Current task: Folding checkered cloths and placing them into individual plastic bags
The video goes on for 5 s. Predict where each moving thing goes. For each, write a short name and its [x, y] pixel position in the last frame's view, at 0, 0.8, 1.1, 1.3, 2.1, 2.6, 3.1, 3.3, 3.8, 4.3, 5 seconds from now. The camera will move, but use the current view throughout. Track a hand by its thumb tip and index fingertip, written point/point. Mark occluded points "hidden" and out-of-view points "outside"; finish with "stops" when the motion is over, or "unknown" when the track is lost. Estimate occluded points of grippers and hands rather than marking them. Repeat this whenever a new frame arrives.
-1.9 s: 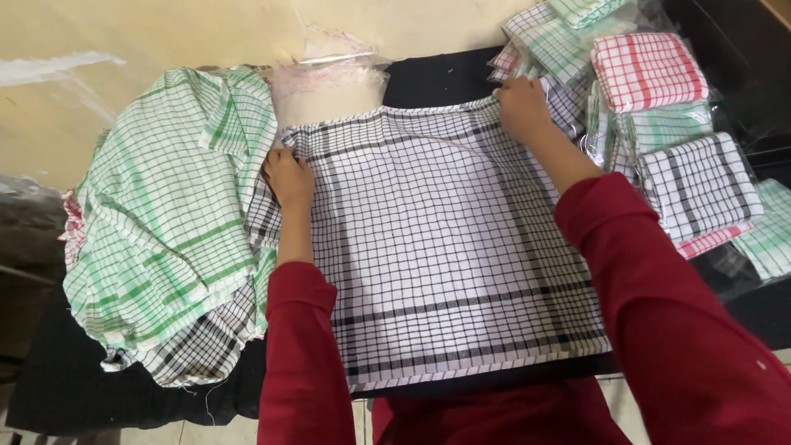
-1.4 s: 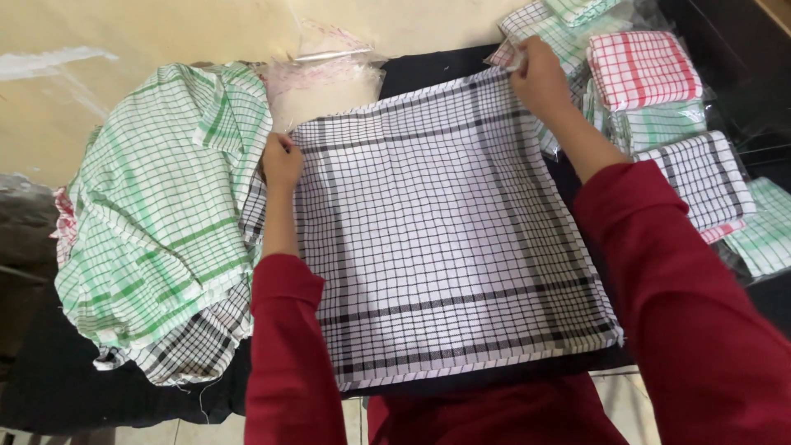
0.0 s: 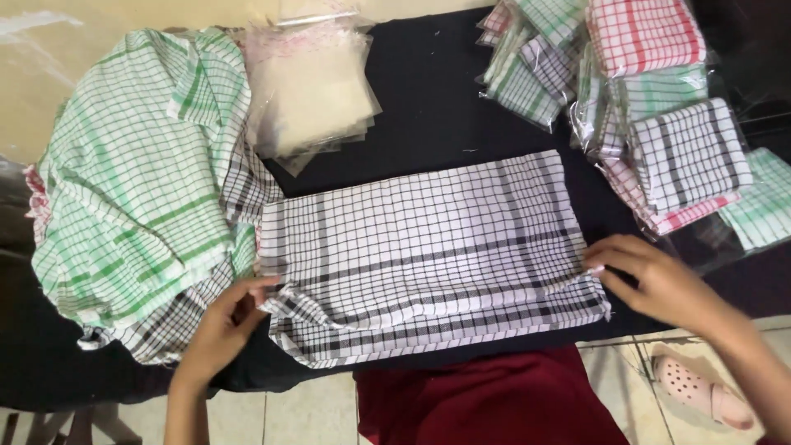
left hand: [264, 314]/[279, 280] [290, 358]/[288, 312] [274, 357]/[271, 358] [274, 339]/[267, 334] [299, 349]/[277, 316] [272, 355]/[275, 343] [270, 362]/[275, 350] [256, 375]/[275, 361] [286, 222]/[279, 196] [288, 211]/[286, 210] [429, 207]/[420, 172]
right hand: [598, 278]/[580, 267] [612, 318]/[590, 297] [617, 327]/[594, 314] [614, 324]/[595, 308] [609, 322]/[589, 302] [612, 322]/[593, 308] [613, 325]/[592, 308] [613, 331]/[594, 318] [561, 171]/[530, 156] [542, 161]/[536, 159] [426, 212]/[422, 175]

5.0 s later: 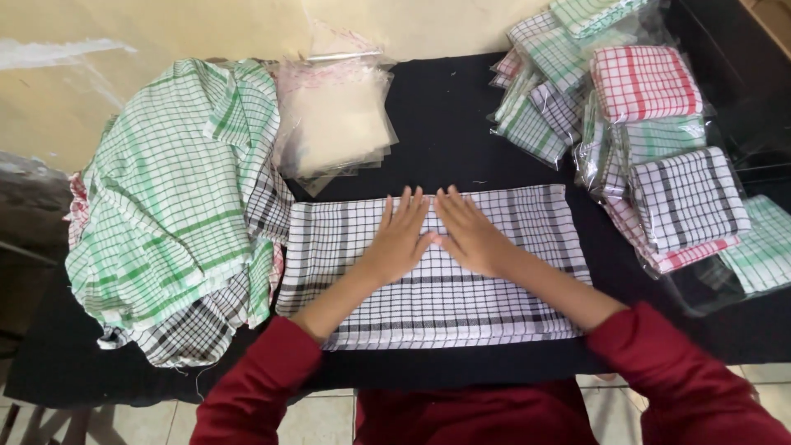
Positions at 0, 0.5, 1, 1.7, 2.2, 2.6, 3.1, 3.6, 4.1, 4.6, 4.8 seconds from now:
black-and-white checkered cloth: [433, 271] [439, 269] [442, 268] [436, 271] [440, 271] [438, 271] [442, 296] [441, 303] stops
left hand: [438, 234]/[431, 201] [348, 236]/[326, 208] [465, 291]/[448, 244] [321, 294]/[292, 264] [319, 228]/[337, 205] [315, 212]/[312, 214] [278, 298]/[285, 286] [284, 344]/[294, 333] [294, 354]/[295, 342] [445, 316]/[433, 266] [419, 316]/[401, 268]
right hand: [435, 239]/[433, 204] [513, 221]/[528, 188] [451, 291]/[443, 249] [539, 285]/[555, 245] [551, 212]/[522, 183] [539, 192]/[539, 188] [603, 309]/[596, 296] [615, 339]/[593, 326] [611, 347]/[591, 327] [451, 311]/[447, 266] [455, 311]/[453, 265]

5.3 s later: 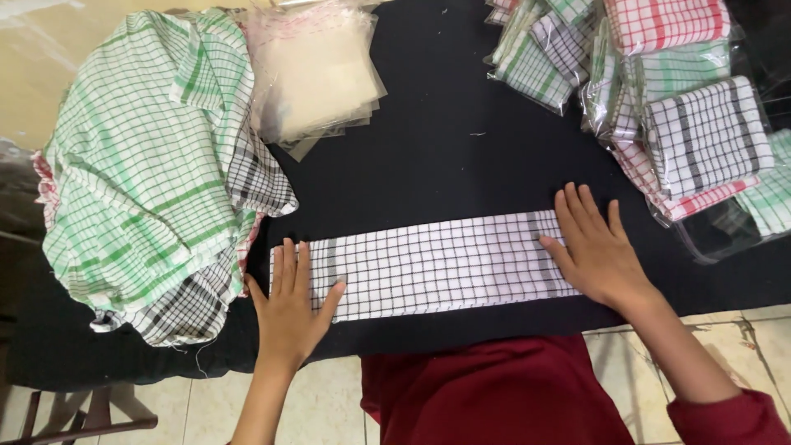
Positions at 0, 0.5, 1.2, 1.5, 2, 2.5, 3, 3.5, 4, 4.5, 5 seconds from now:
black-and-white checkered cloth: [442, 266] [448, 267] [439, 268] [425, 227] [408, 215] [428, 187] stops
left hand: [344, 287]/[305, 246] [299, 275]/[286, 242] [284, 298]/[269, 270] [303, 331]/[271, 294] [305, 336]/[261, 311] [359, 267]/[312, 238] [374, 275]/[350, 234] [399, 279]/[362, 237] [396, 277]/[359, 234] [312, 278]/[323, 280] [370, 282]/[364, 288]
right hand: [540, 238]/[558, 197] [557, 240]/[569, 200] [581, 219]/[571, 198] [530, 88]/[530, 62] [362, 235]/[341, 212] [366, 217]/[339, 235] [379, 244]/[375, 214] [374, 237]/[360, 204] [367, 279]/[352, 228] [369, 269]/[346, 233] [399, 345]/[359, 266]

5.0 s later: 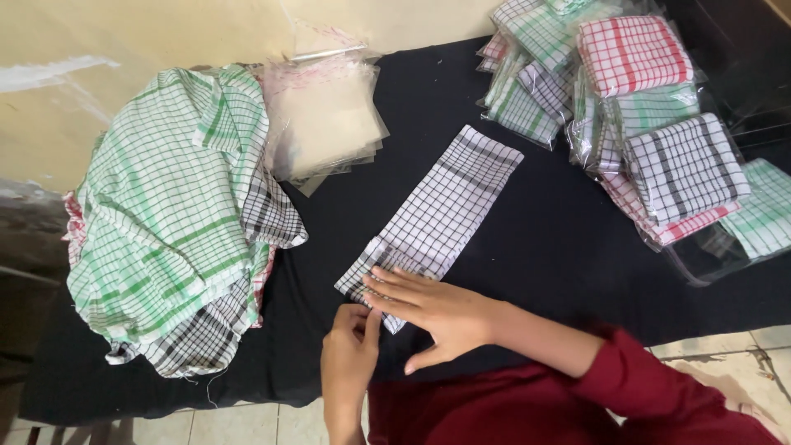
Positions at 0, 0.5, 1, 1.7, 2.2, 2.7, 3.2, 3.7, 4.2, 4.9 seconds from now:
black-and-white checkered cloth: [433, 222] [424, 231] [429, 221] [438, 216] [437, 216] [439, 215] [442, 215] [440, 220] [437, 209] [438, 192]
left hand: [377, 311]/[371, 317] [363, 316]/[342, 315] [403, 293]/[389, 267] [428, 270]/[405, 230] [426, 273]/[408, 237] [429, 277]/[408, 239] [425, 276]/[397, 238] [393, 242]/[379, 234] [390, 214]/[403, 236] [453, 188]/[437, 164]
right hand: [406, 373]/[366, 295] [391, 337]/[363, 278] [407, 263]/[389, 256] [428, 229]/[416, 239] [453, 248]/[443, 271] [411, 251]/[389, 227] [418, 274]/[395, 227] [450, 299]/[419, 247] [443, 246]/[439, 231] [445, 197]/[440, 194]

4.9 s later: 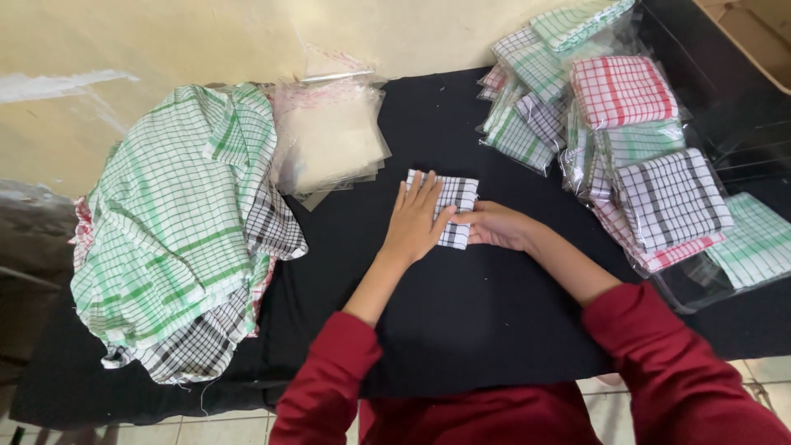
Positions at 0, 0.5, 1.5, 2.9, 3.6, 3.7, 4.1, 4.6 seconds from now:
clear plastic bag: hidden hidden hidden [424, 170] [477, 214] [468, 214] [466, 200] [460, 278]
left hand: [454, 208]/[440, 184] [450, 211]/[441, 184] [329, 190]/[325, 171] [458, 218]/[448, 217] [439, 199]/[396, 171] [431, 187]/[410, 171] [439, 192]/[466, 187] [450, 217]/[478, 217]
right hand: [446, 215]/[442, 213] [471, 184]/[472, 163] [457, 207]/[462, 173] [511, 153]/[479, 175] [492, 181]/[491, 177] [491, 183]/[487, 178] [517, 156]/[476, 175] [452, 195]/[452, 180]

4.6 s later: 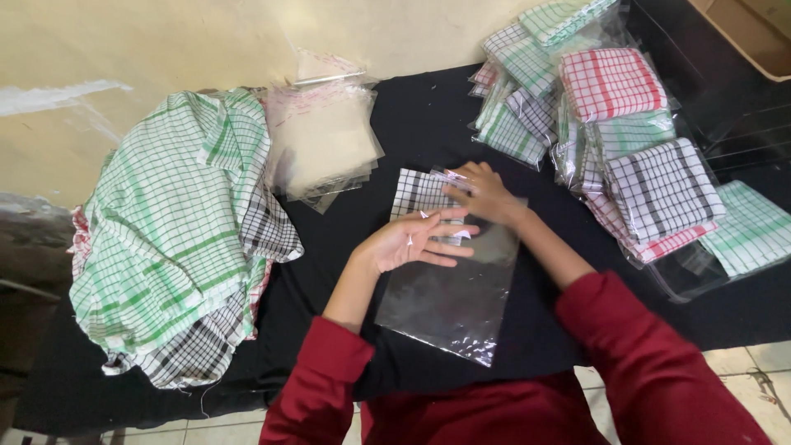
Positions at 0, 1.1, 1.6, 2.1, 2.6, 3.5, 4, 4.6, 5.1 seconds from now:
black-and-white checkered cloth: [426, 201] [457, 167] [463, 136] [448, 148] [444, 167] [460, 196] [445, 219] [439, 236] [413, 201]
clear plastic bag: [452, 274] [437, 268] [444, 257] [449, 260] [452, 253] [444, 259] [439, 248] [435, 235] [412, 192]
left hand: [440, 214]/[469, 213] [432, 227]/[450, 231] [433, 218]/[453, 211] [439, 223]/[455, 208] [431, 210]/[443, 196] [437, 215]/[444, 194] [432, 206]/[430, 181] [427, 194]/[432, 163] [381, 179]/[384, 141]
right hand: [444, 193]/[444, 177] [455, 170]/[457, 156] [479, 133]/[467, 104] [453, 144]/[450, 124] [448, 164]/[455, 152] [456, 175]/[454, 160] [428, 195]/[433, 183] [422, 217]/[419, 202] [433, 151]/[440, 113]

